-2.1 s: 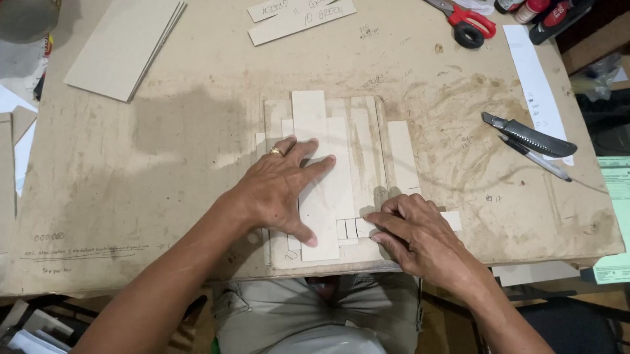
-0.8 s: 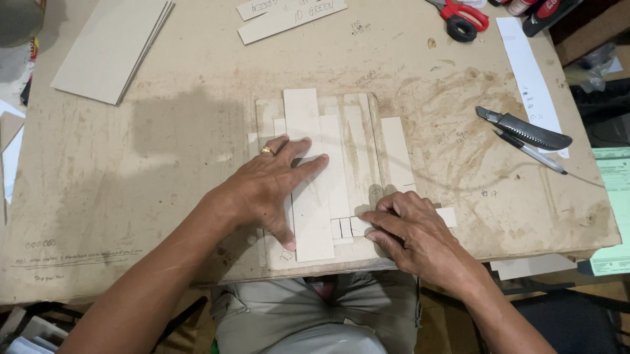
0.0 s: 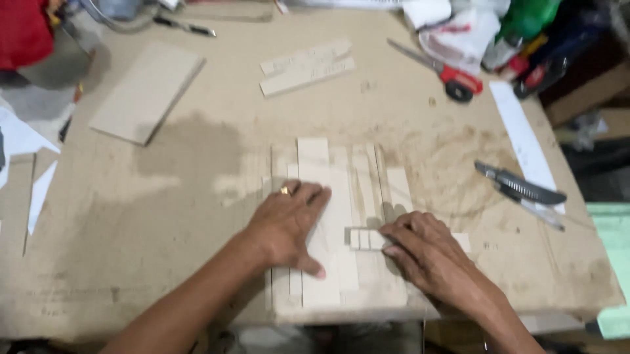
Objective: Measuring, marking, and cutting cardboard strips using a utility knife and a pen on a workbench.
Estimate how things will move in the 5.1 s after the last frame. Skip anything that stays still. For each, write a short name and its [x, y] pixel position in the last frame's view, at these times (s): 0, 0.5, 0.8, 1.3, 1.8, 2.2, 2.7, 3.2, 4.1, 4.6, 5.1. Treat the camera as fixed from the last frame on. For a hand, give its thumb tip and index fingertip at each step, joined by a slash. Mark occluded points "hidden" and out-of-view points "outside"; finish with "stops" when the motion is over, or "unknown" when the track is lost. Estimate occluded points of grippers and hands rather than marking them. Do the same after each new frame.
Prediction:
narrow cardboard gauge strip with black marks: [408, 241] [381, 166] [379, 162] [381, 164] [382, 163] [382, 164] [383, 164] [388, 177] [397, 274] stops
left hand: [323, 279]/[329, 191] [322, 277]/[329, 189] [321, 272]/[330, 189] [323, 272]/[340, 200] [323, 275]/[339, 200] [323, 276]/[340, 201] [324, 282]/[339, 201] [321, 281]/[330, 189] stops
right hand: [386, 252]/[378, 233] [361, 173]/[355, 163] [360, 170]/[353, 160] [362, 173]/[355, 160] [363, 173]/[356, 160] [363, 173]/[355, 158] [362, 174]/[356, 159] [369, 186]/[363, 171] [378, 287]/[366, 265] stops

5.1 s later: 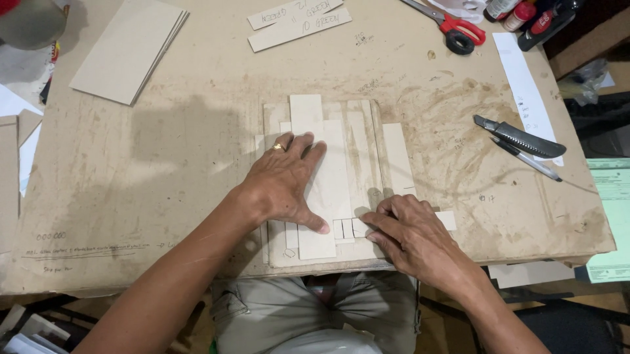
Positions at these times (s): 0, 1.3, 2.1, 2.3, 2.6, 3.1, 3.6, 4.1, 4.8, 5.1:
narrow cardboard gauge strip with black marks: [393, 225] [393, 225] [393, 225] [393, 225] [392, 225] [392, 225] [396, 149] [379, 130] stops
right hand: [370, 237]/[361, 216] [371, 236]/[361, 216] [371, 236]/[361, 215] [370, 236]/[361, 215] [371, 236]/[361, 215] [371, 235]/[364, 220] [373, 152]/[368, 138] [355, 131]/[349, 117] [359, 134]/[352, 118] [360, 135]/[352, 118]

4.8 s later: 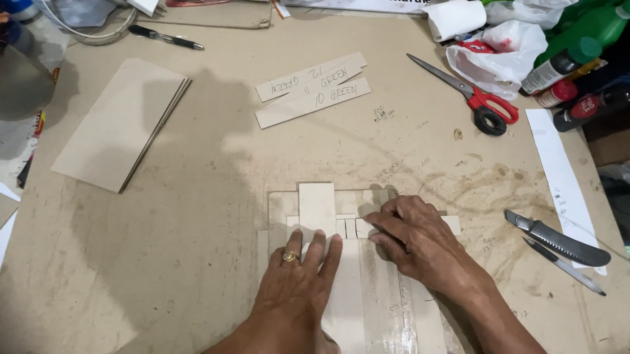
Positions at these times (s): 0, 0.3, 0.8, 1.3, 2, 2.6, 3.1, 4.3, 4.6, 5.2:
narrow cardboard gauge strip with black marks: [397, 227] [397, 227] [399, 227] [442, 207] stops
black utility knife: [558, 240] [558, 240] [558, 240] [550, 235] [600, 273] [384, 309] [348, 253] [345, 289] outside outside
left hand: [331, 353]/[337, 239] outside/[338, 239] outside/[332, 237] [323, 350]/[330, 240] outside/[327, 259] outside/[329, 257] outside/[328, 253] outside/[327, 255] outside/[328, 253] outside/[329, 253]
right hand: [374, 238]/[367, 218] [375, 239]/[367, 219] [375, 238]/[369, 220] [537, 255]/[522, 214] outside/[602, 259] [380, 353]/[391, 299] [347, 291]/[355, 244] [341, 334]/[350, 279] outside outside

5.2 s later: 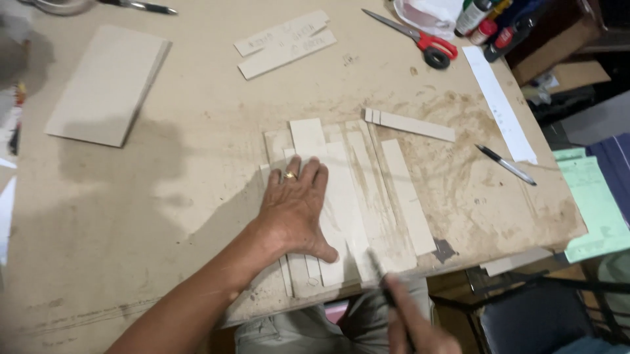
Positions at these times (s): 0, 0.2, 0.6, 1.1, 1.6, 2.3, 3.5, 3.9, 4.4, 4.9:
black utility knife: [384, 283] [370, 213] [337, 165] [335, 164] [363, 283] [351, 180] [360, 276] [386, 284] [342, 170] [333, 170]
right hand: [396, 314]/[390, 280] [370, 235]/[372, 196] [343, 186]/[342, 150] [342, 180]/[337, 150] [373, 313]/[370, 278] [357, 204]/[355, 167] [370, 309]/[367, 267] [383, 312]/[379, 264] [348, 188]/[346, 153] [338, 182]/[331, 159]

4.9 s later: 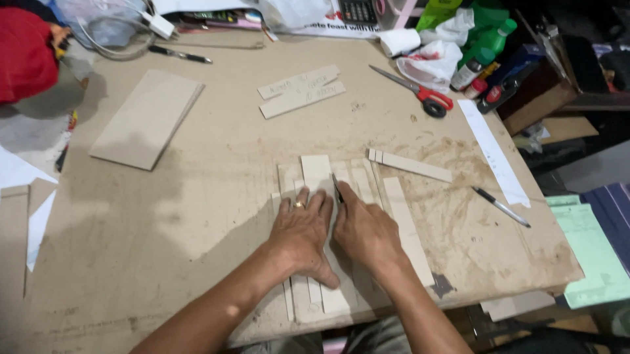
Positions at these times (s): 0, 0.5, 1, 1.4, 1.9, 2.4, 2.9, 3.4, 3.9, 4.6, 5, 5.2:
black utility knife: [340, 197] [390, 327] [382, 235] [390, 253] [453, 235] stops
gray pen with black grip: [501, 206] [501, 206] [501, 206] [501, 206] [500, 203] [514, 220] [424, 261] [374, 247] [373, 248] [390, 232] stops
cardboard strip labeled 9: [352, 228] [352, 228] [350, 225] [338, 240] [315, 268] [304, 257] [331, 263] stops
left hand: [338, 291]/[328, 201] [335, 291]/[330, 202] [339, 294]/[327, 204] [362, 286]/[366, 279] [301, 310]/[321, 315] [277, 315]/[283, 285] [317, 307]/[319, 300] [314, 304]/[316, 298] [314, 305]/[316, 296] stops
right hand: [344, 208]/[338, 187] [395, 346]/[397, 299] [355, 267]/[376, 236] [368, 280]/[368, 272] [504, 210]/[503, 195] [516, 213]/[517, 198] [401, 263]/[397, 261] [347, 257]/[344, 259] [349, 260]/[343, 262] [365, 240]/[361, 239] [363, 245]/[358, 247] [361, 241]/[356, 242]

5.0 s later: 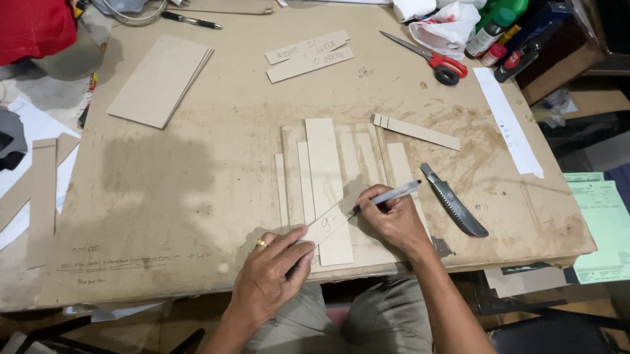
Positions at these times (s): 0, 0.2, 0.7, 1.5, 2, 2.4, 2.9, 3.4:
gray pen with black grip: [386, 197] [385, 196] [388, 193] [397, 188] [405, 182] [402, 184] [403, 182] [440, 210]
left hand: [309, 256]/[311, 246] [311, 256]/[311, 245] [311, 254]/[311, 246] [310, 254]/[312, 245] [309, 256]/[311, 244] [310, 255]/[311, 243] [311, 255]/[312, 244] [306, 249]/[307, 225]
right hand: [360, 205]/[354, 208] [358, 202]/[353, 203] [361, 198]/[358, 199] [370, 197]/[365, 200] [375, 185]/[372, 187] [375, 189]/[370, 192] [376, 188]/[372, 193] [411, 207]/[410, 216]

